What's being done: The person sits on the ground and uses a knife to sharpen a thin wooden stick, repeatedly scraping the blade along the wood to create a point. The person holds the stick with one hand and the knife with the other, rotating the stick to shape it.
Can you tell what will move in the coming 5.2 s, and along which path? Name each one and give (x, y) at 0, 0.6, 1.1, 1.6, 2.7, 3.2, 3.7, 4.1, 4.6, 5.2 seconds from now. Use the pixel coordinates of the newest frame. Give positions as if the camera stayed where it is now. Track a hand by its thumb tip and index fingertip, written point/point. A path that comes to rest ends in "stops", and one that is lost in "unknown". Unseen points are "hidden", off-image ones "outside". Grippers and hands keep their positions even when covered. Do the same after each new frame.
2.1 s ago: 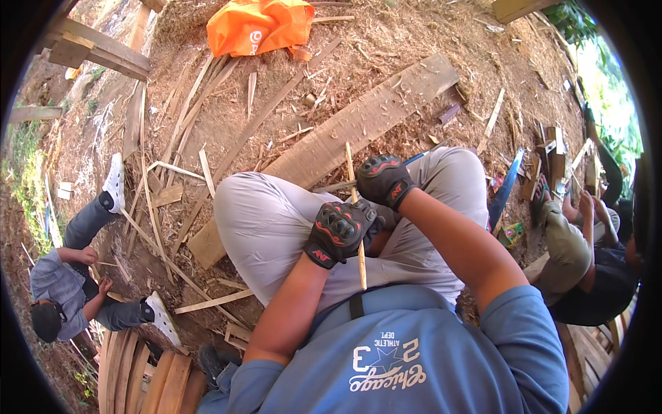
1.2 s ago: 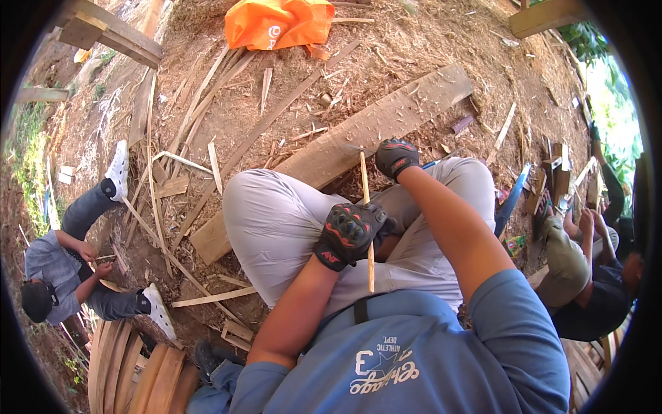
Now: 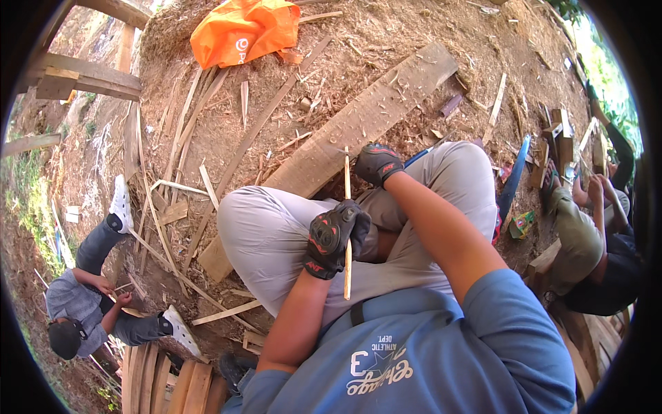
thin pale wooden stick: (349, 224) (342, 223) (339, 224) (337, 222) (332, 222) (333, 215) (328, 215) (321, 213) stops
small carving knife: (352, 155) (351, 158) (349, 152) (349, 154) (331, 156) (356, 144) (335, 150) (339, 157) (343, 157) (338, 156)
left hand: (363, 216)/(359, 217) (357, 214)/(352, 219) (351, 212)/(349, 219) (347, 208)/(347, 218) (344, 218)/(346, 215) (349, 212)/(348, 201) (332, 197)/(342, 210) (318, 194)/(331, 213) (315, 193)/(329, 213) (312, 192)/(328, 210)
right hand: (361, 166)/(366, 165) (360, 166)/(366, 165) (361, 165)/(365, 164) (358, 168)/(365, 163) (334, 171)/(335, 173) (334, 158)/(334, 168) (350, 163)/(354, 165) (350, 171)/(353, 171) (352, 173)/(356, 171) (347, 173)/(350, 170)

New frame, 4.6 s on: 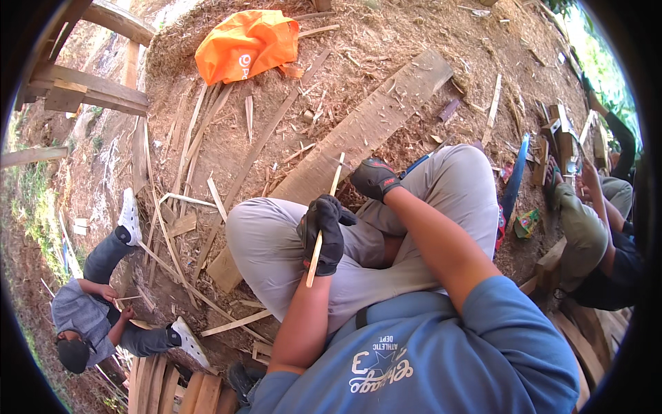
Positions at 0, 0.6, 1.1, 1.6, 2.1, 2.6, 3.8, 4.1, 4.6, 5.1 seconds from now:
thin pale wooden stick: (325, 219) (322, 218) (325, 220) (319, 218) (323, 215) (322, 219) (317, 217) (314, 219) (304, 212) (316, 214)
left hand: (320, 199)/(334, 219) (317, 199)/(334, 216) (318, 197)/(334, 219) (311, 199)/(327, 217) (311, 195)/(328, 218) (313, 197)/(329, 219) (306, 196)/(321, 219) (302, 198)/(319, 218) (297, 194)/(315, 202) (310, 197)/(329, 202)

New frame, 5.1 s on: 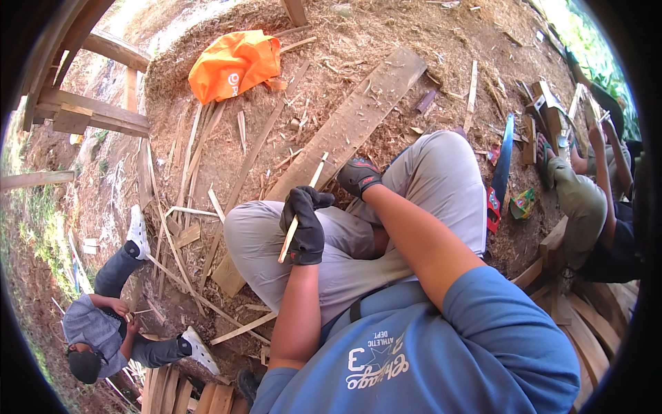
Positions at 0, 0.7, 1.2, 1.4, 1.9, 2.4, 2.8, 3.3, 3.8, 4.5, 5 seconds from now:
left hand: (294, 191)/(313, 196) (291, 191)/(313, 198) (306, 189)/(319, 196) (312, 189)/(321, 192) (310, 190)/(322, 192) (308, 190)/(321, 193) (306, 189)/(319, 191) (296, 188)/(306, 188) (303, 189)/(313, 185) (299, 184)/(313, 196) (303, 185)/(308, 180)

